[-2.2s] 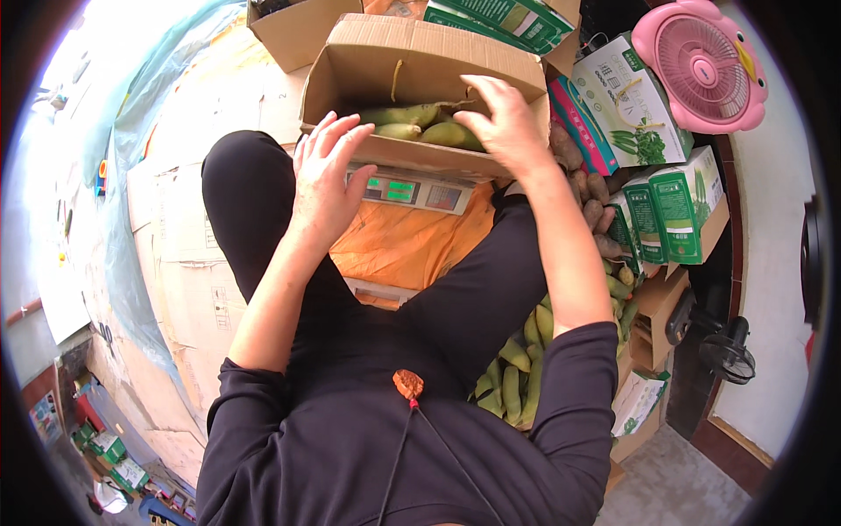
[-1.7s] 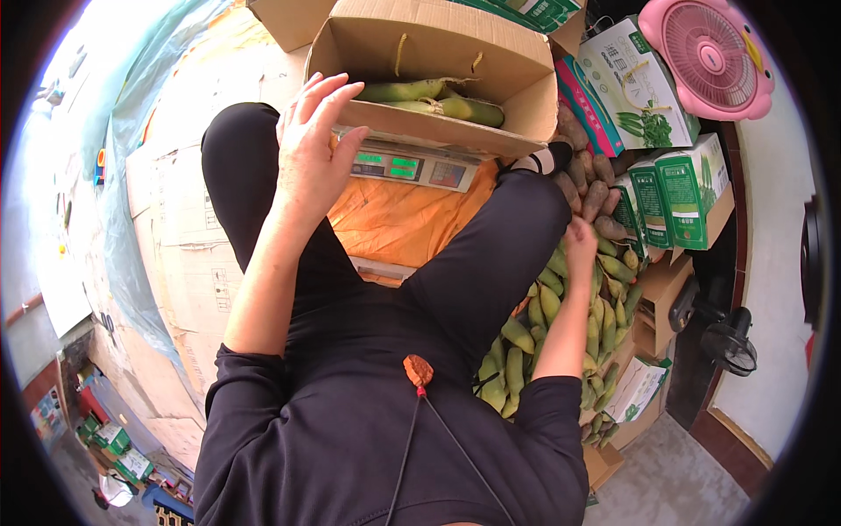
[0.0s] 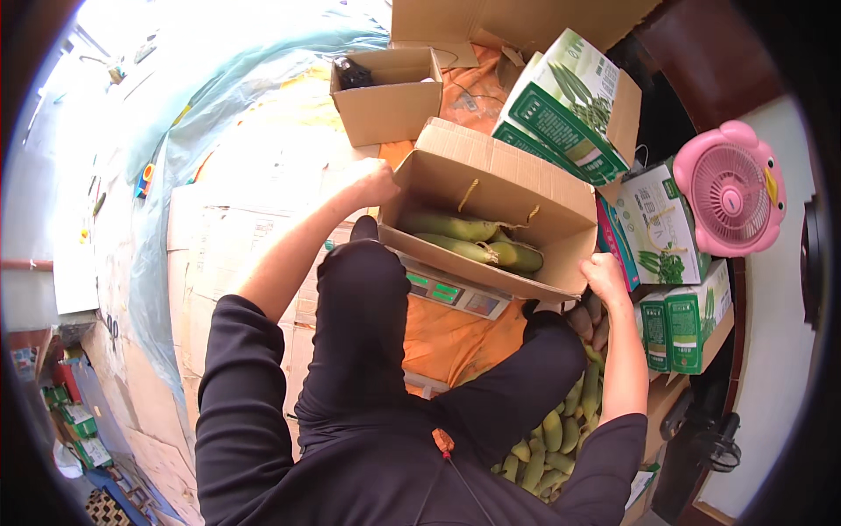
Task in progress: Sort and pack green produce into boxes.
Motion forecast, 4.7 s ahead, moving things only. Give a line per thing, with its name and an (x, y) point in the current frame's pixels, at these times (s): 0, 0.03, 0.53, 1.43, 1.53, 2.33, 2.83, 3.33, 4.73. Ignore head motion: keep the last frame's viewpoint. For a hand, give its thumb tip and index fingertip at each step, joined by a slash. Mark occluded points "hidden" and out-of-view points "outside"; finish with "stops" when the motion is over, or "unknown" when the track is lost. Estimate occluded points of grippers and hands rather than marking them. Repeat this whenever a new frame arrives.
cardboard produce box with yellow handles: (486, 216) (481, 213) (342, 163) (198, 370) (187, 372) (211, 367) (219, 377) (204, 384) (204, 384)
cardboard produce box with yellow handles: (578, 105) (578, 105) (578, 105) (578, 105) (578, 105) (578, 105) (578, 105) (578, 105) (575, 179)
green radish: (456, 247) (456, 247) (315, 213) (227, 395) (227, 395) (227, 395) (227, 395) hidden hidden
left hand: (390, 192)/(375, 181) (386, 188)/(372, 181) (241, 200)/(236, 199) (183, 407)/(179, 409) (167, 405)/(162, 403) (284, 350)/(275, 329) (290, 370)/(285, 357) (358, 237)/(357, 216) (463, 240)/(475, 216)
right hand: (579, 261)/(585, 270) (579, 257)/(585, 267) (460, 172)/(478, 181) (259, 299)/(270, 293) (277, 265)/(285, 263) (532, 270)/(526, 270) (517, 280)/(514, 280) (520, 271)/(518, 268) (549, 241)/(548, 227)

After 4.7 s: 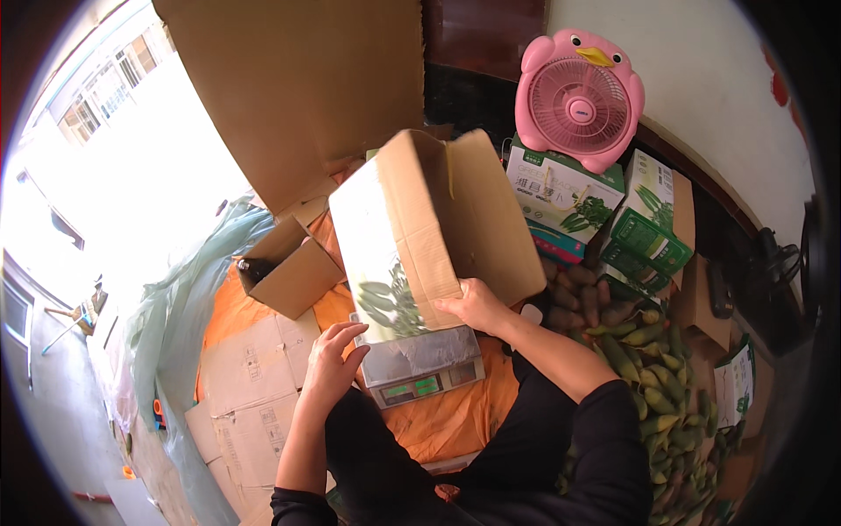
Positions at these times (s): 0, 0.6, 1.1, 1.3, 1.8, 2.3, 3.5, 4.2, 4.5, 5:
cardboard produce box with yellow handles: (434, 237) (405, 299) (406, 308) (406, 305) (394, 307) (396, 306) (391, 311) (404, 309) (400, 311) (386, 311)
green radish: hidden hidden hidden hidden hidden hidden (568, 448) (600, 326) (456, 284) (370, 338)
left hand: (367, 350)/(365, 329) (387, 375)/(384, 345) (374, 330)/(363, 315) (349, 328)/(342, 314) (389, 348)/(379, 321) (382, 359)/(376, 347) (376, 368)/(373, 363) (389, 365)/(391, 362) (386, 367)/(389, 363) (377, 367)/(378, 362)
right hand: (436, 303)/(433, 291) (477, 337)/(472, 331) (514, 328)/(508, 313) (551, 323)/(548, 310) (562, 376)/(561, 369) (533, 457)/(533, 455) (577, 453)/(578, 437) (588, 347)/(602, 309) (455, 324)/(449, 271) (387, 351)/(384, 332)

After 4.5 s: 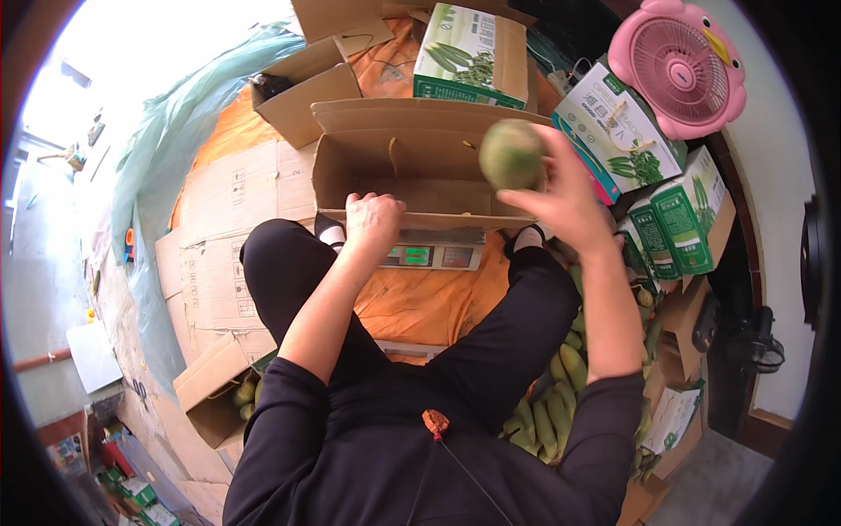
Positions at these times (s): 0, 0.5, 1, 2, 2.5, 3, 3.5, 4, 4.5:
green radish: (513, 155) (385, 185) (422, 212) stops
green radish: hidden hidden hidden hidden (563, 332) (643, 244) (429, 171) (417, 188) (417, 188)
left hand: (392, 220)/(397, 217) (383, 216)/(385, 211) (378, 214)/(377, 200) (391, 223)/(390, 217) (392, 224)/(395, 219) (394, 225)/(395, 224) (391, 226)/(398, 225) (394, 224)/(393, 219) (388, 215)/(387, 206)
right hand: (505, 193)/(523, 134) (397, 204)/(400, 183) (545, 201)/(549, 175) (498, 331)/(506, 320) (550, 338)/(569, 326) (675, 284)/(697, 245) (430, 189)/(429, 155) (452, 162)/(449, 143) (566, 327)/(570, 322)

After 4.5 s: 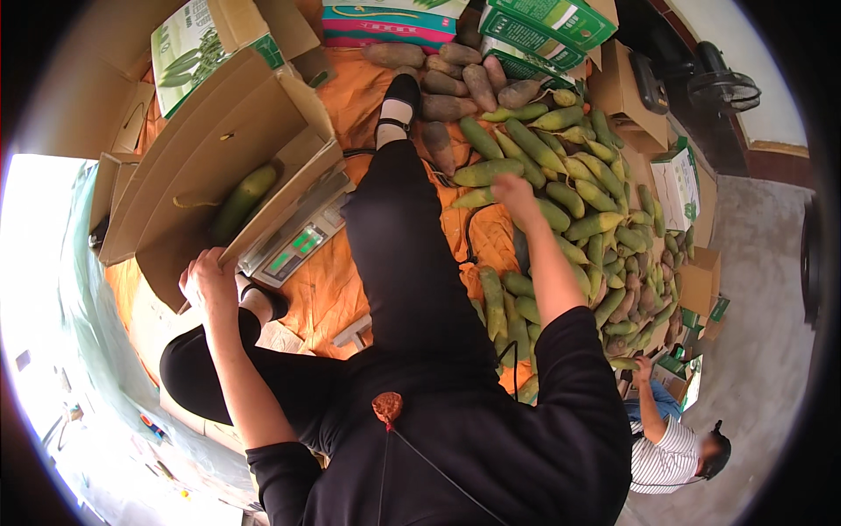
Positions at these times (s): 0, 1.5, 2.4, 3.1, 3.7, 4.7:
cardboard produce box with yellow handles: (223, 178) (217, 181) (211, 193) (219, 186) stops
green radish: (488, 172) (485, 172) (249, 131) (267, 183) stops
green radish with a long root: (477, 199) (477, 199) (477, 199) (477, 199) (488, 189) (512, 183)
right hand: (493, 187)/(493, 178) (501, 197)/(496, 178) (220, 159)/(195, 117) (348, 87)/(349, 61) (471, 205)/(469, 189) (519, 178)/(518, 172)

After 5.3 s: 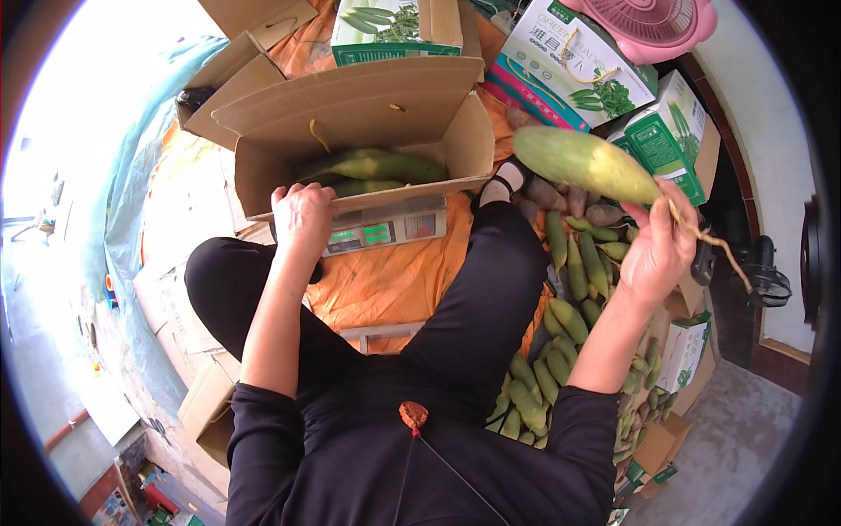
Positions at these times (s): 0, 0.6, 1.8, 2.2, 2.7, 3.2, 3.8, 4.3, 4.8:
green radish with a long root: (585, 164) (334, 163) stops
green radish: hidden hidden (520, 397) (515, 396) (543, 350) (610, 185) (402, 130) (416, 148) (416, 148)
left hand: (331, 210)/(329, 200) (330, 209)/(324, 200) (305, 197)/(310, 164) (317, 208)/(314, 173) (320, 223)/(312, 183) (328, 234)/(319, 192) (327, 236)/(309, 193) (325, 235)/(312, 191) (307, 220)/(297, 181)
right hand: (662, 196)/(662, 182) (358, 138)/(364, 132) (516, 404)/(532, 387) (521, 412)/(530, 399) (532, 376)/(552, 362) (582, 227)/(609, 178) (388, 123)/(395, 123) (539, 193)/(528, 173) (554, 344)/(555, 341)

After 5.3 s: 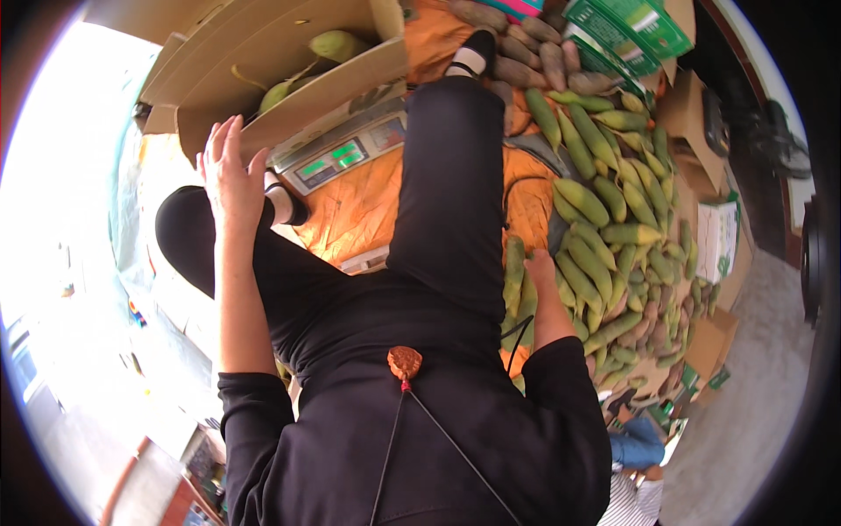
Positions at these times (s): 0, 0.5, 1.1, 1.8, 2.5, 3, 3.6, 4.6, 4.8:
slender green radish: (514, 274) (514, 274) (525, 252) outside hidden hidden hidden hidden hidden
left hand: (259, 152)/(239, 117) (257, 156)/(236, 121) (270, 156)/(247, 122) (281, 160)/(256, 120) (282, 159)/(256, 121) (275, 158)/(247, 122) (261, 152)/(240, 116) (249, 147)/(229, 114) (243, 150)/(222, 117)
right hand: (525, 262)/(533, 253) (499, 257)/(514, 233) (523, 263)/(528, 245) (628, 41)/(666, 30) (424, 11)/(428, 5) (547, 222)/(546, 220) (501, 271)/(499, 273) (577, 292)/(588, 289) (589, 305)/(607, 306)

